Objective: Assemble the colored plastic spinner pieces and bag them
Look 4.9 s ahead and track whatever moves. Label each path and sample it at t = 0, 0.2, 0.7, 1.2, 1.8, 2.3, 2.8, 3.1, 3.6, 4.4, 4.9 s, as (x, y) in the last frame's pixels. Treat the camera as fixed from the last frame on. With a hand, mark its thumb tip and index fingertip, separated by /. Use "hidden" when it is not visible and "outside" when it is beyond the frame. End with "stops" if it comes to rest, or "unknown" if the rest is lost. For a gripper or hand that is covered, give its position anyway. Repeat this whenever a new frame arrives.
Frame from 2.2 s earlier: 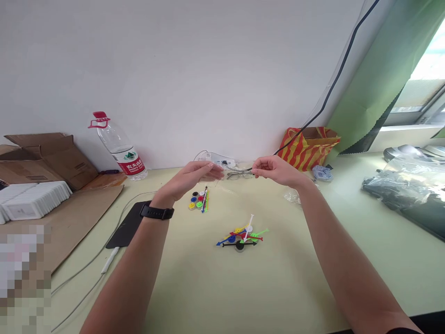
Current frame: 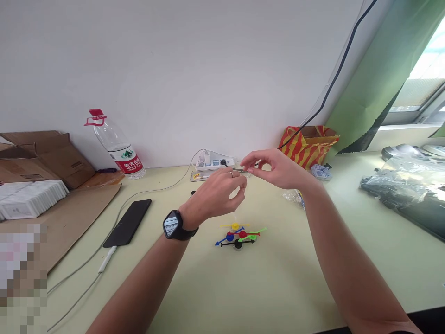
clear plastic zip bag: (243, 186) (242, 188) (244, 177) (243, 183) (233, 189) (233, 188) (238, 186) stops
assembled white spinner: hidden (234, 211) (249, 184) (245, 196) (232, 192) (232, 193) (238, 196) stops
assembled yellow spinner: (235, 226) (235, 226) (235, 226) (235, 226) hidden hidden (243, 160) (254, 162) (244, 198) stops
assembled red spinner: (243, 234) (243, 234) (243, 234) (243, 234) (243, 234) (243, 234) (243, 234) (243, 234) (243, 234) (232, 232) (249, 159)
assembled blue spinner: (230, 237) (230, 237) (230, 237) (230, 237) (230, 237) (230, 237) (230, 237) (230, 237) (230, 237) (228, 222) (256, 152)
left hand: (242, 190)/(243, 196) (241, 187)/(243, 194) (230, 168)/(226, 156) (247, 204)/(250, 190) (238, 195)/(236, 189) (239, 197)/(237, 189) (242, 203)/(241, 194) stops
right hand: (249, 171)/(241, 170) (249, 178)/(243, 179) (256, 166)/(254, 168) (257, 163)/(253, 161) (227, 233)/(221, 234) (235, 236)/(227, 239) (250, 156)/(250, 153) (257, 155)/(255, 154) (249, 169)/(245, 168) (220, 226)/(218, 223) (255, 148)/(250, 141)

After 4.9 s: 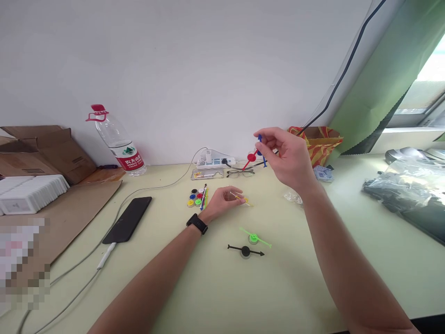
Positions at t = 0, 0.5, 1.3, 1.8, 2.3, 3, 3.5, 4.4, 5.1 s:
assembled red spinner: (251, 158) (238, 192) (242, 198) (243, 198) hidden hidden hidden hidden hidden
assembled blue spinner: (260, 150) (255, 155) (247, 163) (246, 191) (244, 192) (241, 194) (242, 194) hidden (242, 194)
assembled green spinner: (254, 238) (254, 238) (254, 238) (254, 238) (254, 238) (250, 163) (248, 196) hidden (249, 195)
assembled black spinner: (245, 250) (245, 250) (245, 250) (245, 250) (245, 250) (245, 250) (245, 250) (228, 210) (236, 185)
right hand: (258, 147)/(253, 140) (242, 168)/(235, 171) (248, 156)/(242, 156) (246, 173)/(238, 179) (246, 225)/(242, 224) (254, 158)/(252, 156) (244, 174)/(242, 174) (226, 203)/(225, 203) (238, 174)/(236, 178)

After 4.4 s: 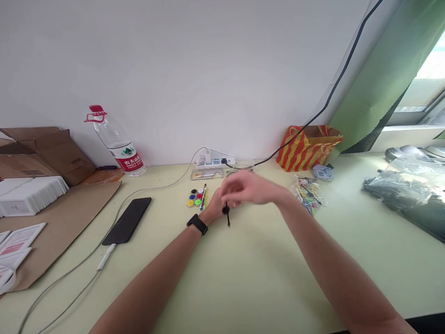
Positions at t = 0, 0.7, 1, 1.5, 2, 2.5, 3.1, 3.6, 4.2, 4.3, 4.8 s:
clear plastic zip bag: hidden (241, 191) (241, 191) (238, 181) (237, 178) (232, 186) (231, 183) (230, 182) (230, 187) stops
assembled yellow spinner: hidden (247, 199) (245, 195) (241, 188) (241, 188) (237, 197) (237, 193) (236, 191) (234, 198) stops
assembled red spinner: hidden hidden hidden hidden (234, 186) (231, 194) (230, 191) (229, 190) (228, 197) stops
assembled blue spinner: hidden (242, 194) (241, 195) (238, 189) (235, 181) (232, 190) (231, 188) (230, 186) (229, 193) stops
assembled green spinner: hidden (248, 195) (248, 195) (244, 183) (243, 182) (239, 192) (239, 188) (238, 185) (238, 192) stops
assembled black spinner: (226, 210) (236, 185) (235, 192) (230, 187) (226, 182) (223, 191) (222, 188) (221, 187) (221, 193) (220, 192) (217, 192)
right hand: (225, 203)/(224, 203) (237, 173)/(235, 177) (238, 176)/(238, 182) (248, 170)/(246, 174) (243, 163)/(244, 145) (241, 171)/(240, 172) (246, 165)/(241, 167) (241, 166)/(238, 163) (232, 173)/(235, 177) (234, 172)/(237, 176) (233, 171)/(234, 173)

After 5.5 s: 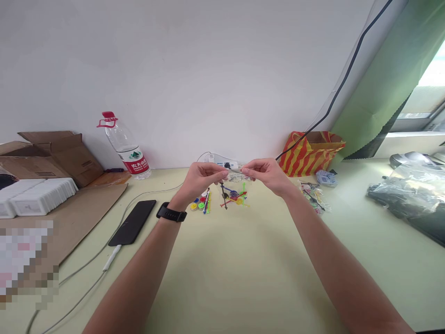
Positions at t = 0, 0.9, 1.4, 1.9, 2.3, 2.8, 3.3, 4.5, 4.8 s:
clear plastic zip bag: (234, 188) (234, 186) (235, 189) (235, 188) (232, 190) (233, 189) (233, 187) (234, 198) (237, 205)
assembled yellow spinner: (238, 201) (238, 197) (238, 199) (239, 198) (236, 201) (237, 199) (238, 196) (240, 205) (243, 215)
assembled red spinner: (233, 199) (231, 195) (232, 196) (233, 195) (230, 198) (231, 196) (231, 193) (233, 204) (236, 212)
assembled blue spinner: (234, 194) (233, 190) (234, 193) (235, 191) (232, 193) (232, 192) (232, 188) (234, 200) (237, 206)
assembled green spinner: (243, 193) (241, 189) (243, 194) (243, 191) (240, 193) (240, 191) (241, 187) (242, 200) (246, 208)
assembled black spinner: (225, 196) (224, 192) (226, 193) (226, 193) (223, 194) (223, 193) (224, 189) (226, 202) (228, 208)
left hand: (228, 174)/(229, 174) (222, 172)/(224, 170) (233, 177)/(232, 170) (229, 174)/(227, 174) (229, 175)/(228, 176) (227, 174)/(227, 174) (222, 172)/(225, 170) (234, 187)/(232, 190) (235, 189)/(231, 195)
right hand: (243, 172)/(241, 173) (248, 170)/(245, 168) (236, 177)/(238, 178) (242, 172)/(242, 175) (242, 177)/(242, 177) (243, 172)/(241, 174) (249, 171)/(243, 168) (240, 187)/(242, 188) (247, 191)/(253, 194)

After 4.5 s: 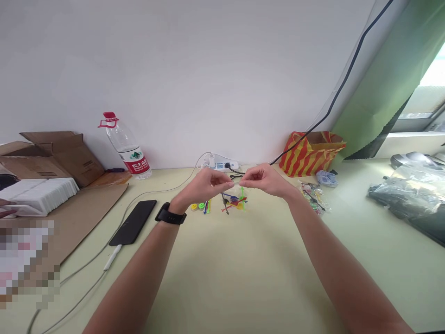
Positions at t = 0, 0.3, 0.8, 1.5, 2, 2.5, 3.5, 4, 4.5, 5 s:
clear plastic zip bag: (234, 198) (237, 205) (237, 207) (271, 183) hidden hidden (281, 187) stops
assembled yellow spinner: (240, 205) (243, 214) (243, 216) (274, 190) hidden hidden hidden hidden hidden hidden
assembled red spinner: (233, 204) (236, 212) (236, 214) hidden hidden hidden hidden hidden hidden hidden
assembled blue spinner: (234, 199) (237, 206) (237, 208) (270, 185) hidden hidden hidden hidden hidden hidden
assembled green spinner: (242, 199) (246, 208) (245, 210) hidden hidden hidden hidden hidden hidden hidden
assembled black spinner: (226, 201) (228, 208) (227, 210) (263, 184) hidden hidden hidden hidden hidden hidden
red spinner disc: (203, 200) (203, 200) (203, 200) (203, 200) (203, 200) (203, 200) (203, 200) (203, 200) (244, 226) (245, 223)
green spinner disc: (202, 206) (202, 206) (202, 206) (202, 206) (202, 206) (202, 206) (233, 226) stops
yellow spinner disc: (194, 207) (194, 207) (194, 207) (194, 207) (194, 207) (194, 207) (212, 223) (222, 232) (223, 232) (218, 226)
blue spinner disc: (196, 200) (196, 200) (196, 200) (196, 200) (196, 200) (196, 200) hidden hidden hidden (222, 220)
black spinner disc: hidden hidden hidden (197, 195) (197, 195) (197, 195) (215, 208) (227, 217) stops
white spinner disc: hidden hidden hidden (204, 194) (204, 194) (204, 194) (237, 210) (241, 214) (236, 212) (236, 211)
black arrow piece: (207, 198) (207, 198) (207, 198) (207, 198) (207, 198) (207, 198) (232, 213) (246, 221) (246, 217) (248, 218)
blue arrow piece: (206, 207) (206, 207) (206, 207) (206, 207) (206, 207) (206, 207) (238, 226) (254, 234) (254, 227) (259, 222)
white arrow piece: hidden hidden hidden hidden hidden hidden hidden (250, 221) (250, 218) (256, 213)
red arrow piece: hidden hidden hidden hidden hidden hidden hidden (257, 226) (258, 222) (268, 214)
green arrow piece: (209, 204) (209, 204) (209, 204) (209, 204) (209, 204) hidden hidden (261, 229) (261, 226) (290, 247)
yellow arrow piece: (211, 204) (211, 204) (211, 204) (211, 204) (211, 204) hidden hidden hidden (264, 240) (298, 266)
left hand: (234, 186)/(232, 189) (235, 189)/(231, 194) (232, 190)/(231, 195) (211, 186)/(209, 186) (208, 190)/(205, 189) (204, 188)/(202, 188) (241, 222)/(238, 198) (237, 229)/(244, 223) (237, 228)/(243, 218) (225, 221)/(235, 213)
right hand: (240, 187)/(242, 188) (247, 191)/(253, 194) (246, 193)/(250, 195) (272, 174)/(274, 177) (268, 190)/(266, 191) (273, 189)/(269, 188) (244, 217)/(235, 205) (245, 236)/(239, 207) (247, 231)/(242, 205) (262, 213)/(255, 212)

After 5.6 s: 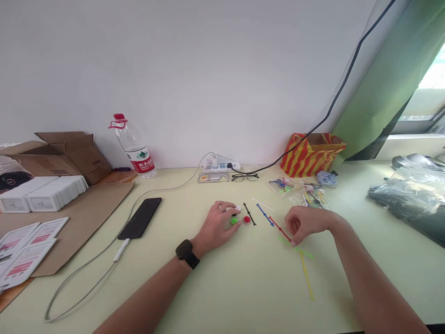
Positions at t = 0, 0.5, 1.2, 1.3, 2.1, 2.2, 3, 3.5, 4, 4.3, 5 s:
red spinner disc: (247, 219) (247, 219) (247, 219) (247, 219) (247, 219) (247, 219) (247, 219) (247, 219) (247, 219) (246, 226) (231, 232)
green spinner disc: (234, 221) (234, 220) (237, 228) (237, 230) (236, 227) (235, 226) (231, 223) (231, 223) (231, 223) (229, 222) (239, 216)
white spinner disc: (238, 207) (238, 207) (238, 207) (238, 207) (237, 206) (236, 204) (232, 200) stops
red arrow piece: (280, 229) (280, 229) (280, 229) (280, 229) (279, 223) (279, 220) (276, 213) (249, 213) (253, 212) (250, 220) (247, 222)
green arrow piece: (301, 250) (281, 196) (285, 196) stops
yellow arrow piece: (307, 276) (307, 276) (302, 260) (293, 242) hidden hidden hidden (290, 217) stops
left hand: (239, 222)/(243, 215) (237, 224)/(242, 218) (241, 232)/(242, 232) (241, 233)/(244, 234) (240, 231)/(244, 215) (238, 228)/(241, 214) (219, 210)/(226, 205) (235, 224)/(236, 215) (233, 225)/(235, 210) (232, 223)/(225, 224) (235, 237)/(237, 231)
right hand: (291, 245)/(296, 238) (282, 220)/(285, 219) (302, 245)/(303, 235) (297, 235)/(300, 228) (278, 226)/(283, 226) (278, 224)/(283, 224) (280, 216)/(284, 218) (253, 216)/(253, 218) (253, 214)/(256, 216) (246, 220)/(252, 223) (244, 221)/(252, 224)

